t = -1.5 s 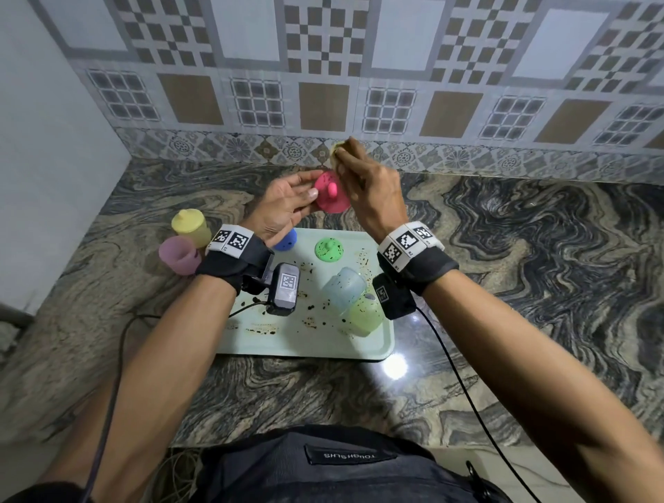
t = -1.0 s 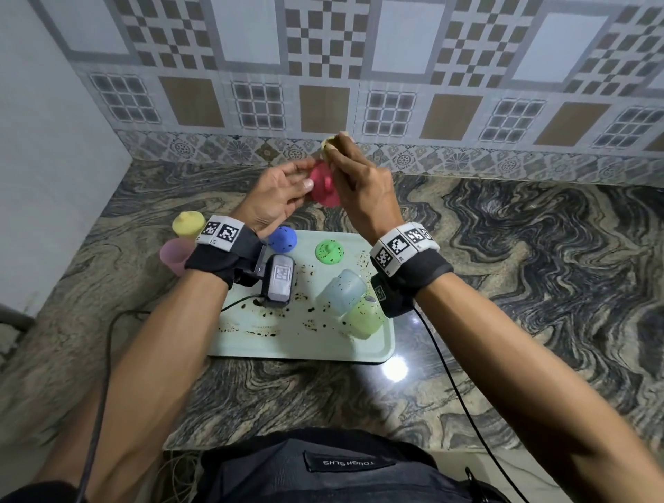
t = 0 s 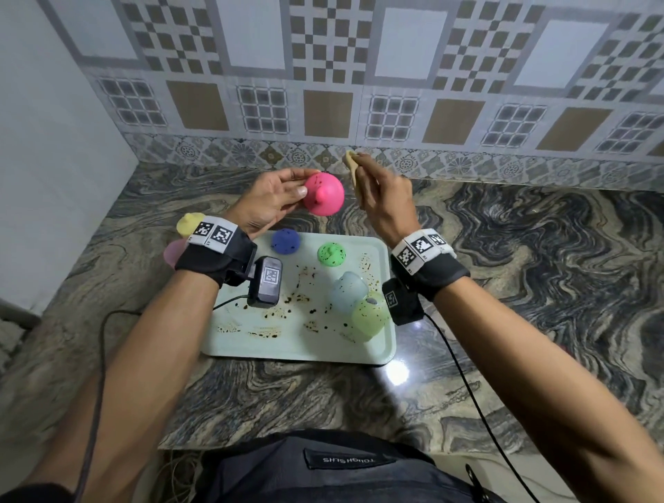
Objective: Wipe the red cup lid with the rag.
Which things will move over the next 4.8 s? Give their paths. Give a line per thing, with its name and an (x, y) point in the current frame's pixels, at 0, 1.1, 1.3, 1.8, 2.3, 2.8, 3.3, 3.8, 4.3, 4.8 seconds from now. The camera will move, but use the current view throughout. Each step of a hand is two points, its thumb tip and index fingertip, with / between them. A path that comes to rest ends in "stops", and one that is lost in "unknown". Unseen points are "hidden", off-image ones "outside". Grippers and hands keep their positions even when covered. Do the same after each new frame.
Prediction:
pinkish-red cup lid: (323, 194) (331, 178) (328, 173) (323, 178) (325, 170) (325, 173) (326, 173) (323, 176) (321, 175) (313, 172)
small yellowish rag: (352, 163) (356, 147) (341, 151) (333, 151) (344, 161) (347, 161) (348, 142) (340, 137) (347, 134) (338, 135)
left hand: (308, 194)/(318, 175) (316, 191)/(318, 164) (317, 177)/(321, 155) (313, 176)/(320, 157) (314, 169)/(314, 158) (319, 186)/(314, 159) (311, 185)/(312, 156) (310, 185)/(310, 158) (308, 183)/(307, 156) (297, 184)/(300, 158)
right hand: (361, 168)/(353, 155) (361, 158)/(356, 144) (345, 171)/(341, 153) (341, 175)/(335, 154) (349, 166)/(349, 144) (351, 172)/(348, 159) (355, 151)/(353, 141) (343, 159)/(337, 146) (345, 155)/(342, 144) (336, 160)/(331, 146)

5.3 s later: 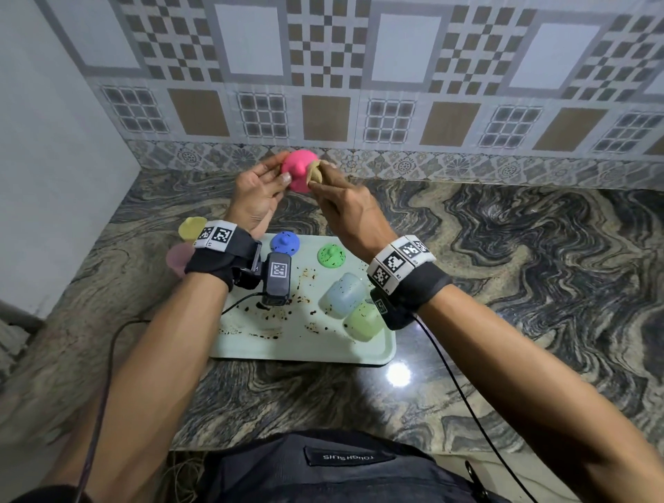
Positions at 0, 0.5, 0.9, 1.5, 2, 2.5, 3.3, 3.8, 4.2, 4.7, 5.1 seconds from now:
pinkish-red cup lid: (300, 169) (297, 161) (305, 172) (312, 180) (315, 172) (314, 163) (314, 152) (314, 151) (317, 158) (330, 170) (316, 155)
small yellowish rag: (314, 173) (312, 170) (310, 138) (338, 139) (332, 150) (336, 150) (341, 145) (335, 146) (345, 152) (355, 139) (346, 152)
left hand: (292, 182)/(290, 157) (287, 176)/(285, 151) (297, 180)/(301, 152) (302, 181)/(305, 161) (304, 173)/(308, 160) (315, 175)/(302, 152) (312, 167)/(303, 142) (313, 166)/(303, 140) (315, 174)/(304, 145) (316, 183)/(312, 156) (302, 161)/(302, 147)
right hand: (322, 198)/(310, 184) (319, 192)/(309, 178) (317, 163)/(311, 140) (350, 146)/(346, 123) (340, 155)/(340, 135) (337, 160)/(339, 155) (331, 155)/(337, 143) (338, 165)/(336, 144) (334, 155)/(335, 145) (357, 138)/(359, 126) (342, 154)/(346, 140)

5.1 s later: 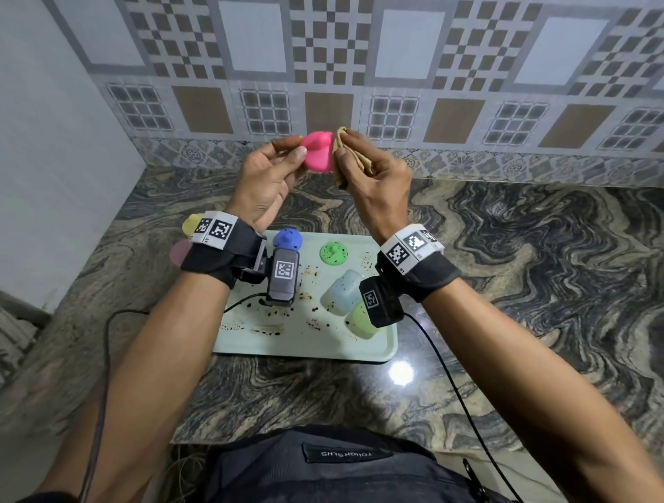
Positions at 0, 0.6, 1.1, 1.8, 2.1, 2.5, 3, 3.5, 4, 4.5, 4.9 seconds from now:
pinkish-red cup lid: (317, 151) (318, 166) (321, 175) (312, 173) (308, 168) (311, 163) (320, 195) (307, 210) (302, 195) (279, 209) (240, 216)
small yellowish rag: (348, 148) (349, 154) (334, 149) (329, 132) (348, 136) (329, 128) (319, 164) (330, 189) (320, 186) (285, 185) (246, 188)
left hand: (303, 157)/(303, 143) (307, 176)/(304, 146) (308, 174)/(308, 154) (300, 167)/(302, 148) (293, 163)/(298, 145) (295, 164)/(298, 144) (317, 188)/(312, 170) (302, 213)/(294, 201) (294, 202)/(287, 187) (281, 210)/(286, 198) (243, 206)/(237, 196)
right hand: (343, 150)/(347, 136) (350, 150)/(349, 139) (337, 172)/(333, 153) (337, 153)/(333, 138) (359, 138)/(354, 125) (340, 141)/(338, 120) (329, 180)/(325, 162) (342, 213)/(331, 190) (331, 200)/(322, 184) (291, 213)/(287, 187) (260, 212)/(250, 189)

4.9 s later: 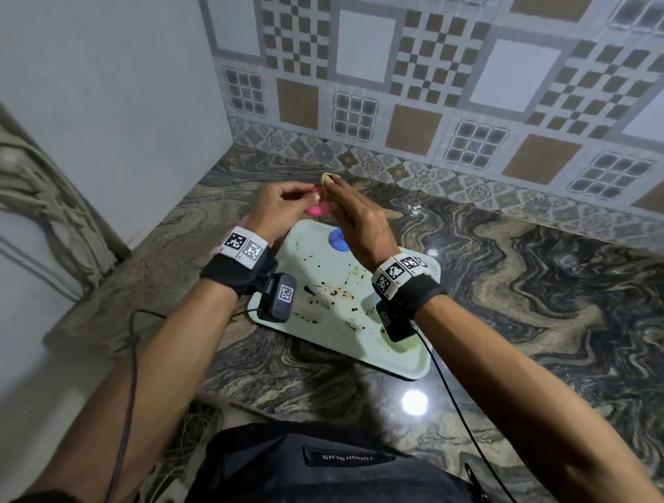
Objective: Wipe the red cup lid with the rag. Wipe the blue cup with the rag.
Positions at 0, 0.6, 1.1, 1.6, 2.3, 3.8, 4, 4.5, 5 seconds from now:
pinkish-red cup lid: (317, 203) (249, 222) (258, 221) stops
small yellowish rag: (327, 179) (298, 188) (319, 185) (317, 194) (397, 208) (425, 215) (417, 204) (412, 196) (421, 176)
translucent blue cup: (371, 306) (371, 306) (371, 306) (371, 306) (371, 306) (408, 215) (403, 210) (400, 209) (406, 193)
left hand: (319, 195)/(316, 186) (247, 214)/(240, 214) (258, 220)/(251, 217) (254, 221)/(251, 222) (363, 273)/(369, 255) (417, 246)/(406, 200) (416, 240)/(411, 196) (414, 237)/(409, 186) (415, 218)/(415, 165)
right hand: (333, 204)/(329, 181) (307, 206)/(300, 189) (328, 204)/(320, 188) (326, 212)/(319, 198) (402, 226)/(398, 210) (425, 222)/(435, 195) (417, 218)/(427, 191) (418, 209)/(423, 182) (424, 193)/(432, 165)

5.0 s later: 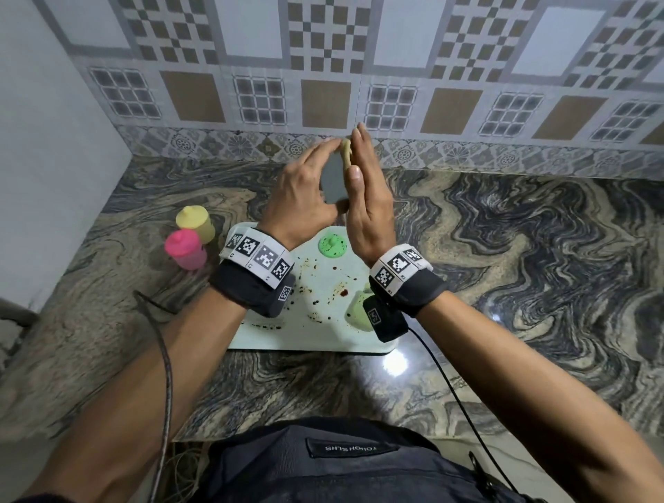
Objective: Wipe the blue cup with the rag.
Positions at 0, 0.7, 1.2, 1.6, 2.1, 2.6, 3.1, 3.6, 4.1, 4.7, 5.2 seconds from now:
small yellowish rag: (345, 155) (364, 156) (365, 144) (358, 131) (355, 121) (348, 114) (349, 109) (349, 110) (353, 110) (341, 126) (341, 126)
translucent blue cup: (333, 179) (339, 173) (339, 165) (333, 159) (329, 151) (328, 149) (326, 145) (326, 143) (330, 146) (316, 144) (316, 144)
left hand: (350, 199)/(337, 144) (348, 205)/(326, 156) (350, 199)/(322, 146) (349, 187)/(331, 125) (347, 174)/(334, 104) (350, 172)/(330, 114) (342, 172)/(322, 100) (346, 167)/(329, 103) (349, 182)/(318, 127) (336, 173)/(309, 109) (329, 177)/(304, 111)
right hand: (353, 171)/(353, 141) (369, 162)/(358, 149) (373, 157)/(360, 138) (360, 156)/(360, 125) (354, 149)/(358, 116) (351, 143)/(354, 110) (350, 130)/(353, 101) (355, 130)/(354, 104) (368, 130)/(355, 103) (354, 130)/(338, 119) (349, 139)/(352, 113)

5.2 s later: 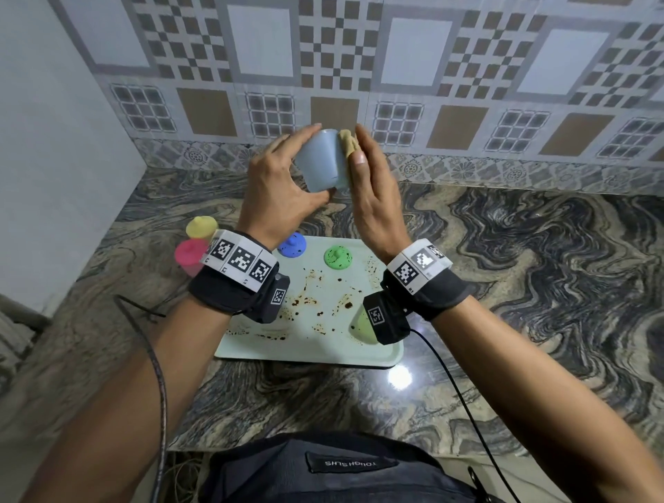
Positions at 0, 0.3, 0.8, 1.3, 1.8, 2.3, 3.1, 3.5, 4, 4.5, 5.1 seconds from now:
small yellowish rag: (348, 143) (341, 147) (330, 155) (325, 150) (340, 132) (367, 158) (355, 121) (380, 117) (338, 124) (363, 109) (337, 110)
translucent blue cup: (323, 161) (316, 158) (308, 163) (309, 166) (316, 166) (335, 168) (333, 158) (348, 149) (316, 144) (326, 134) (318, 135)
left hand: (335, 192)/(312, 129) (333, 188)/(312, 132) (329, 194)/(311, 140) (331, 190)/(315, 141) (331, 194)/(316, 141) (338, 203)/(318, 145) (347, 185)/(335, 119) (341, 172)/(337, 114) (343, 149)/(305, 126) (338, 147)/(307, 107) (326, 125)/(326, 109)
right hand: (355, 156)/(359, 131) (336, 169)/(346, 128) (330, 178)/(336, 134) (330, 174)/(337, 130) (340, 156)/(350, 114) (371, 156)/(358, 151) (358, 149)/(359, 115) (381, 134)/(370, 113) (346, 146)/(340, 115) (370, 125)/(359, 99) (351, 143)/(347, 110)

